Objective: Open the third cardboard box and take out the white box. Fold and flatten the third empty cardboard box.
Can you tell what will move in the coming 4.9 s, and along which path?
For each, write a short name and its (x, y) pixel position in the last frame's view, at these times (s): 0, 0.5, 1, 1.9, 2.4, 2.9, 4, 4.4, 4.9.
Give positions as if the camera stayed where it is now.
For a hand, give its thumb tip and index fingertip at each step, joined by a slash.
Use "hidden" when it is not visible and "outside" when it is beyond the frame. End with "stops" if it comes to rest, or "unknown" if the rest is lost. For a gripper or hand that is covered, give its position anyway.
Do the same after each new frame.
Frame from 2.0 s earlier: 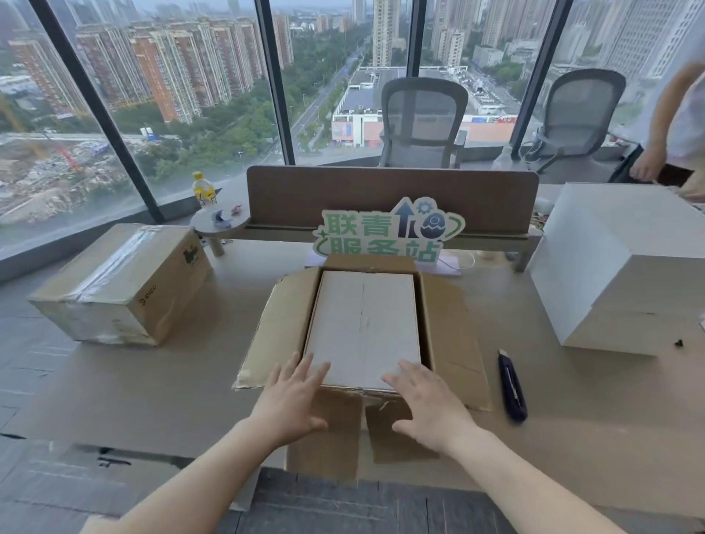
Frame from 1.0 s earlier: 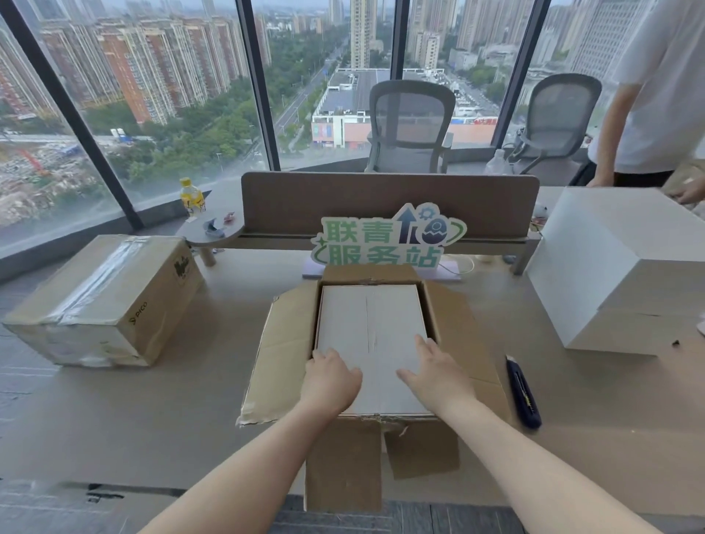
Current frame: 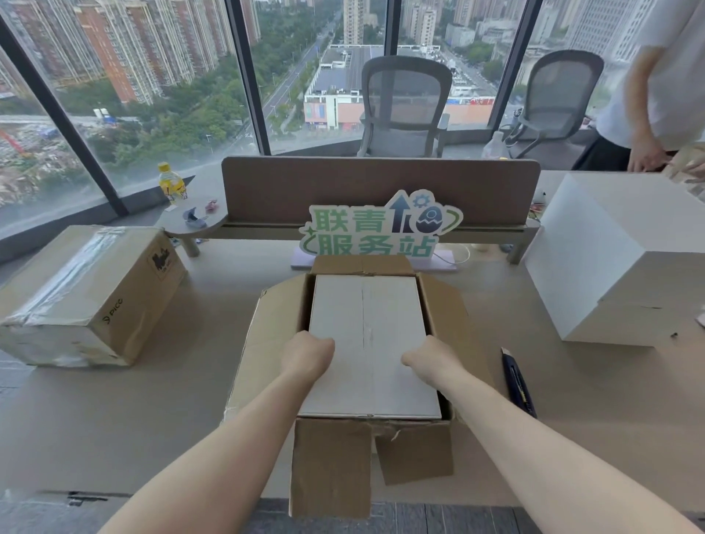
white box: (367, 345) (366, 321) (429, 264) (675, 164) (667, 192) (676, 194) stops
open brown cardboard box: (367, 372) (367, 372) (367, 372) (367, 372) (367, 372) (367, 372) (360, 358) stops
left hand: (323, 349)/(320, 355) (309, 304)/(297, 324) (377, 220)/(375, 229) (689, 112)/(666, 132) (677, 135)/(660, 153) (617, 188)/(619, 187) (295, 438)/(326, 413) (303, 409)/(309, 408) (309, 402)/(308, 371)
right hand: (412, 361)/(415, 363) (414, 320)/(419, 322) (498, 268)/(492, 260) outside outside (704, 160)/(685, 152) (453, 453)/(425, 416) (450, 426)/(426, 409) (439, 407)/(435, 410)

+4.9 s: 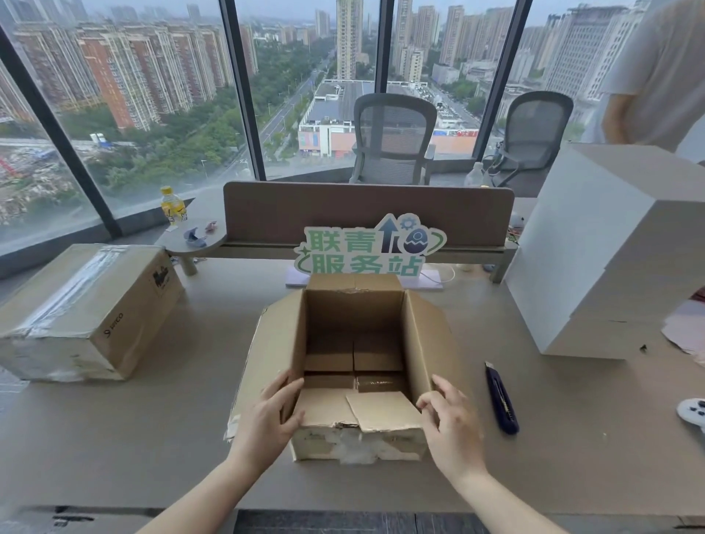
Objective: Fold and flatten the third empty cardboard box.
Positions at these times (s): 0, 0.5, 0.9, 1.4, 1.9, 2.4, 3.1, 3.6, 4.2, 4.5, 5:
open brown cardboard box: (355, 367) (355, 369) (360, 368) (361, 382) (375, 383) (381, 384) (368, 377) (368, 374) (384, 353) (385, 352) (376, 360)
blue utility knife: (501, 399) (501, 399) (501, 399) (501, 399) (501, 399) (501, 399) (501, 399) (501, 399) (497, 401) (488, 369) (399, 279)
left hand: (302, 410)/(302, 380) (292, 454)/(289, 434) (305, 406)/(295, 367) (298, 339)/(295, 310) (309, 430)/(298, 370) (311, 307)/(306, 333) (332, 350)/(314, 317) (356, 344)/(343, 316) (366, 334)/(349, 309) (366, 333)/(349, 309) (349, 293)/(334, 276)
right hand: (425, 413)/(421, 416) (438, 456)/(430, 436) (437, 408)/(433, 377) (435, 342)/(428, 314) (439, 421)/(437, 376) (451, 310)/(448, 304) (408, 352)/(424, 323) (449, 357)/(459, 344) (495, 389)/(493, 384) (482, 358)/(477, 348) (387, 276)/(375, 266)

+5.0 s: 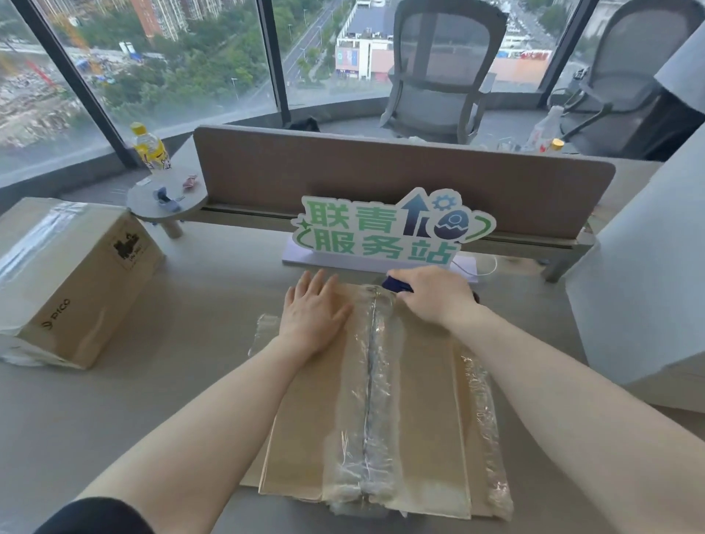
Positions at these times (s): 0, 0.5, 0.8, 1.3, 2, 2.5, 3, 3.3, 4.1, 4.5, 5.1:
open brown cardboard box: (372, 402) (371, 398) (371, 400) (369, 399) (372, 404) (336, 401) (338, 400) (343, 399) (333, 413) (330, 421) (325, 418)
blue utility knife: (419, 287) (392, 268) (401, 271) (434, 269) (397, 340) (371, 338) (366, 391) (361, 463) outside outside outside
left hand: (348, 300)/(333, 271) (351, 303)/(333, 278) (353, 304)/(336, 280) (353, 302)/(336, 278) (329, 386)/(328, 338) (323, 390)/(326, 338) (324, 389)/(329, 342) (325, 389)/(329, 342) (330, 398)/(336, 352) (329, 455)/(358, 409) (312, 448)/(358, 411)
right hand: (402, 285)/(388, 266) (385, 270)/(362, 268) (396, 275)/(371, 272) (425, 276)/(411, 267) (410, 332)/(395, 324) (379, 333)/(369, 330) (374, 384)/(372, 377) (368, 468)/(368, 459) outside outside outside/(377, 526)

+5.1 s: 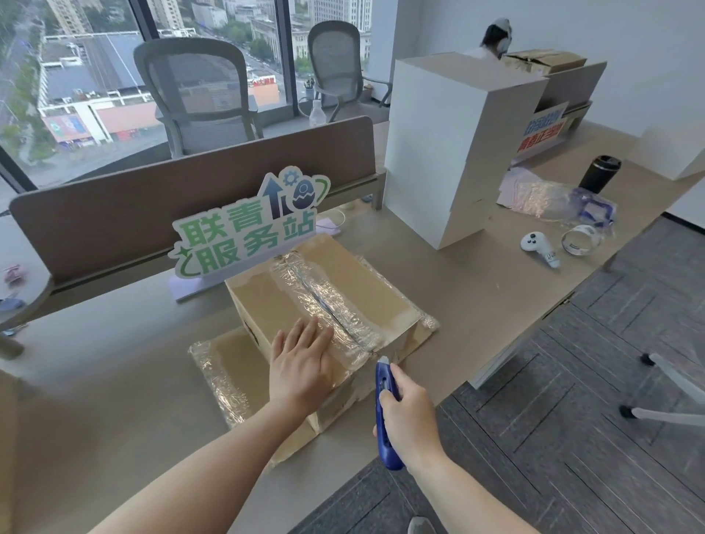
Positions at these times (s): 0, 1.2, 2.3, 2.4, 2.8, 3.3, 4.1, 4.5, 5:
open brown cardboard box: (314, 336) (322, 337) (326, 331) (329, 334) (329, 332) (328, 324) (332, 307) (332, 329) (331, 330)
blue utility knife: (388, 415) (463, 350) (438, 293) stops
left hand: (321, 350)/(330, 322) (304, 306)/(306, 300) (289, 268)/(268, 262) (284, 268)/(266, 262) (268, 265)/(272, 265) (264, 257)/(271, 257) (228, 219)/(244, 252) (202, 327)/(196, 294) (286, 334)/(256, 283)
right hand: (388, 393)/(385, 359) (463, 334)/(461, 323) (411, 253)/(404, 251) (364, 239)/(354, 236) (301, 256)/(300, 256) (306, 244)/(307, 248) (318, 195)/(324, 222) (386, 228)/(372, 216) (346, 294)/(336, 250)

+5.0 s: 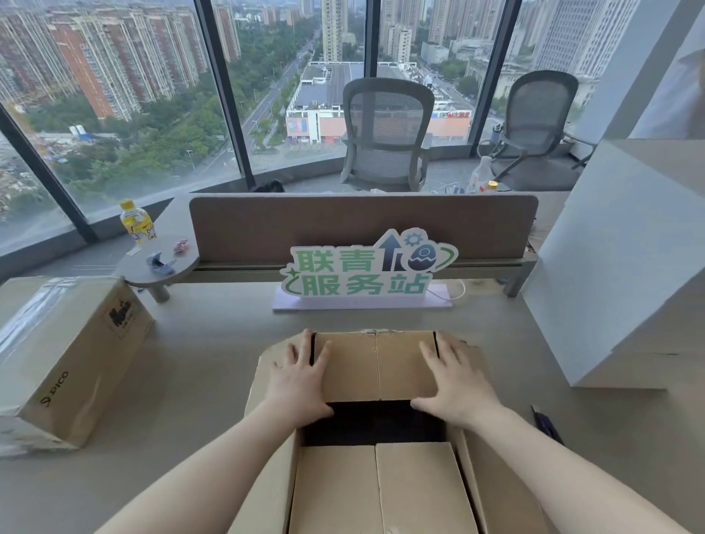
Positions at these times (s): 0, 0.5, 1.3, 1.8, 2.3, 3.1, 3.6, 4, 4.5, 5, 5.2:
open brown cardboard box: (377, 432) (372, 408) (372, 408) (369, 431) (412, 508) (383, 469) (383, 482) (385, 491) (392, 469) (417, 510) (432, 523)
left hand: (330, 408)/(328, 338) (321, 306)/(308, 287) (328, 340)/(341, 331) (376, 429)/(355, 444) outside outside outside outside (385, 497)/(308, 445) (431, 528)/(374, 442) outside/(364, 471)
right hand: (412, 399)/(424, 340) (433, 301)/(439, 298) (415, 344)/(408, 322) (405, 413)/(431, 444) outside outside (468, 529)/(483, 450) outside/(476, 463) (528, 533)/(494, 444) outside/(507, 497) outside/(546, 482)

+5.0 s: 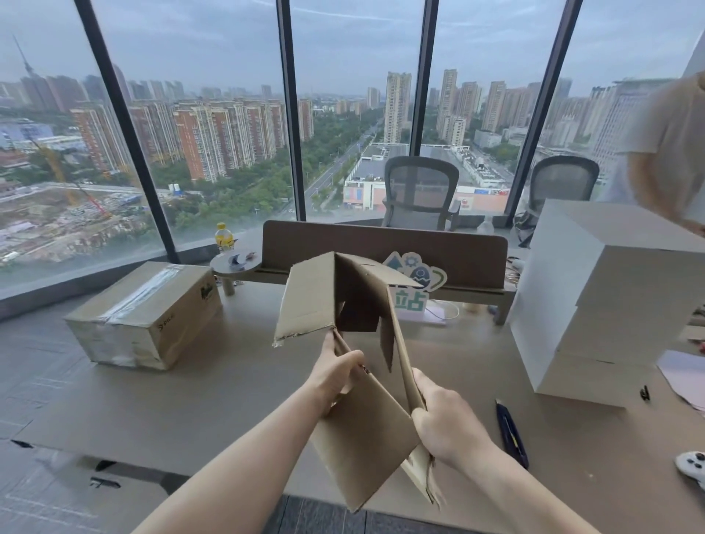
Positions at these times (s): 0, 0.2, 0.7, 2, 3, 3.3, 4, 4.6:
open brown cardboard box: (361, 358) (369, 367) (377, 343) (396, 344) (338, 373) (342, 381) (372, 375) (379, 404)
left hand: (365, 359)/(348, 337) (359, 371)/(340, 351) (357, 362)/(325, 328) (348, 387)/(336, 352) (365, 361)/(348, 356) (347, 366)/(339, 352) (346, 340)/(329, 311) (343, 357)/(334, 365)
right hand: (424, 409)/(413, 362) (441, 402)/(436, 358) (454, 407)/(457, 358) (463, 386)/(467, 343) (395, 410)/(368, 373) (392, 406)/(381, 391) (434, 419)/(435, 436) (447, 416)/(446, 425)

